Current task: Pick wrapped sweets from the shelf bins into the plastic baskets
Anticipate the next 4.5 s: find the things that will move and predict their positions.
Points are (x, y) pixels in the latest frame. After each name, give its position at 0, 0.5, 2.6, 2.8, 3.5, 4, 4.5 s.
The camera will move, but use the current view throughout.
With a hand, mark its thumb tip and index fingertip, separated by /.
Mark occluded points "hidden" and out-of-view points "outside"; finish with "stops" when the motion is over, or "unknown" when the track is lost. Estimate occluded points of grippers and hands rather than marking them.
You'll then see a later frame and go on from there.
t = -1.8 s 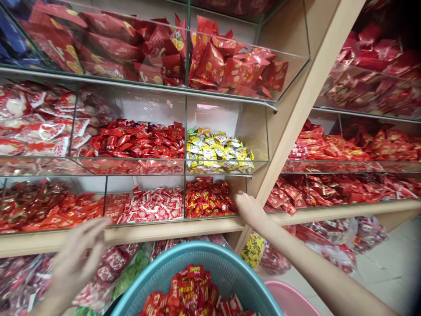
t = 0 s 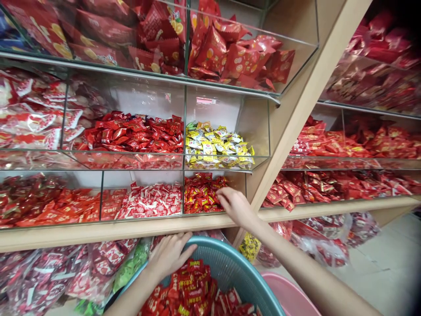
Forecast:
small bunch of red and gold wrapped sweets: hidden hidden hidden hidden (216, 192) (205, 188) (202, 227)
left hand: (194, 245)/(193, 236) (193, 245)/(193, 236) (194, 243)/(193, 238) (194, 244)/(194, 239) (195, 243)/(194, 238) (194, 245)/(194, 237) (187, 220)/(204, 233)
right hand: (220, 197)/(215, 197) (214, 180)/(216, 177) unknown

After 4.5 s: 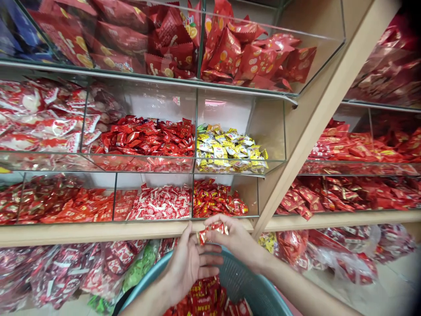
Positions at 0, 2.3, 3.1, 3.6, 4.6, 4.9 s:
right hand: (207, 232)/(206, 226) (269, 285)/(261, 253) (273, 258)/(265, 237) (232, 203)/(226, 183) (240, 208)/(231, 204) (234, 200)/(230, 198)

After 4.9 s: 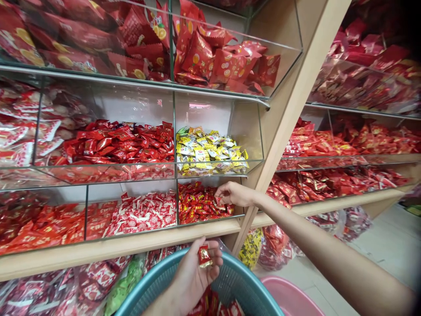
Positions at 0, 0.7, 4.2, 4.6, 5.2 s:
handful of red and gold wrapped sweets: (205, 256) (206, 262) (202, 252) (209, 266) (213, 269)
right hand: (220, 202)/(216, 200) (213, 205)/(211, 203) (217, 254)/(200, 233) (219, 286)/(199, 259) (226, 282)/(210, 244)

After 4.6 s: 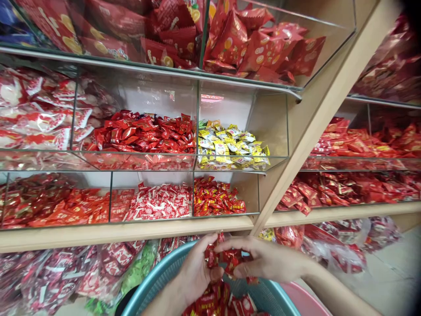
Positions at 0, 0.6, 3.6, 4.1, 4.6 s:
left hand: (217, 234)/(222, 233) (219, 243)/(217, 236) unknown
right hand: (236, 277)/(215, 250) (244, 274)/(228, 237) unknown

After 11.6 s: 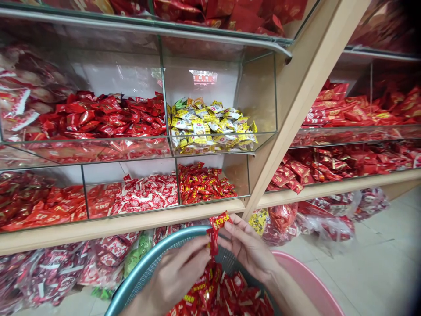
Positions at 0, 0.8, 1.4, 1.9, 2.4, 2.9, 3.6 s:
red wrapped sweet with yellow lettering: (220, 220) (221, 222) (224, 220) (224, 218) (217, 228) hidden hidden
left hand: (203, 262)/(214, 253) (208, 281)/(221, 268) (196, 270)/(207, 256) (201, 256)/(210, 253) (196, 245)/(202, 240) (185, 231)/(192, 228) (185, 230)/(193, 229)
right hand: (227, 225)/(228, 221) (227, 226)/(228, 222) (231, 221)/(229, 218) (229, 221)/(229, 219) (221, 230)/(219, 220) (201, 265)/(196, 256) (204, 240)/(204, 239)

